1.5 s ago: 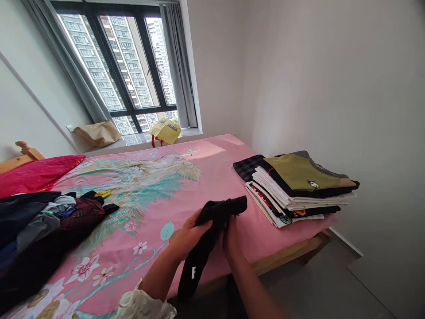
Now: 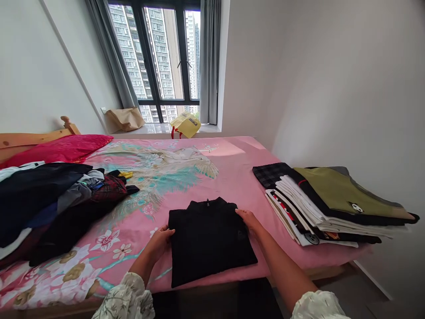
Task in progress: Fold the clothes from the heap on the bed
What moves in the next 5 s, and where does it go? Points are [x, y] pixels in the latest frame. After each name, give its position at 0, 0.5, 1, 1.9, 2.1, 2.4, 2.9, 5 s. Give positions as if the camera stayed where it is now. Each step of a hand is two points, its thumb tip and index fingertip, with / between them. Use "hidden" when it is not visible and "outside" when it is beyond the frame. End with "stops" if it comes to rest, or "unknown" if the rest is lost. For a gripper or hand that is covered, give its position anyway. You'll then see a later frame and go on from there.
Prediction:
black high-neck top: [210, 239] [211, 238] [210, 239] [210, 249] [210, 250] [209, 248] [209, 247] outside
left hand: [178, 230]/[178, 225] [174, 223]/[176, 225] [188, 253]/[186, 246] [176, 268]/[177, 264] [180, 252]/[181, 246] [178, 234]/[178, 230] [178, 250]/[180, 243] [376, 184]/[365, 174]
right hand: [234, 210]/[234, 213] [237, 210]/[236, 215] [238, 234]/[239, 239] [243, 250]/[240, 251] [240, 238]/[237, 241] [237, 226]/[235, 222] [234, 234]/[231, 232] unknown

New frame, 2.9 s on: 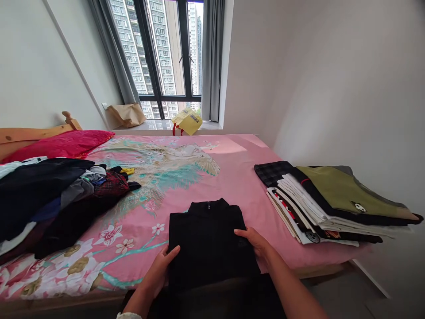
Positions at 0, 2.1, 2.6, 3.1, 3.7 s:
black high-neck top: [210, 243] outside [367, 185] [350, 184] [350, 184]
left hand: [179, 245]/[181, 239] [380, 183]/[370, 173] [336, 173]/[324, 170] [308, 158]/[301, 157] [328, 166]/[319, 163]

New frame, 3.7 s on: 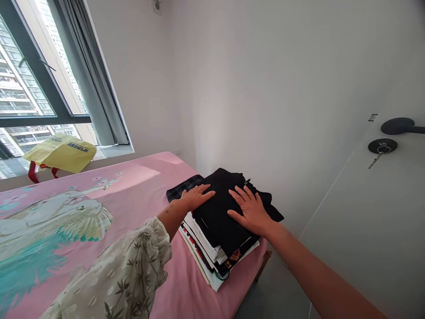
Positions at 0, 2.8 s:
left hand: [216, 193]/[212, 187] [160, 245]/[160, 230]

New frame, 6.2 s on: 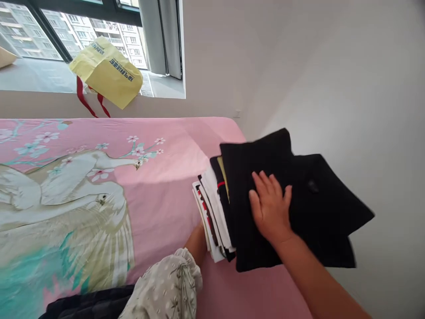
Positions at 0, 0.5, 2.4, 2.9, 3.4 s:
black high-neck top: [292, 202] [267, 217] [265, 197] stops
stack of folded clothes: [218, 211] [209, 220] [222, 226] stops
folded dark plaid garment: [90, 304] [90, 304] [90, 304] outside outside
right hand: [252, 196]/[253, 177] [256, 201]/[256, 180] [248, 308]/[234, 294] outside outside

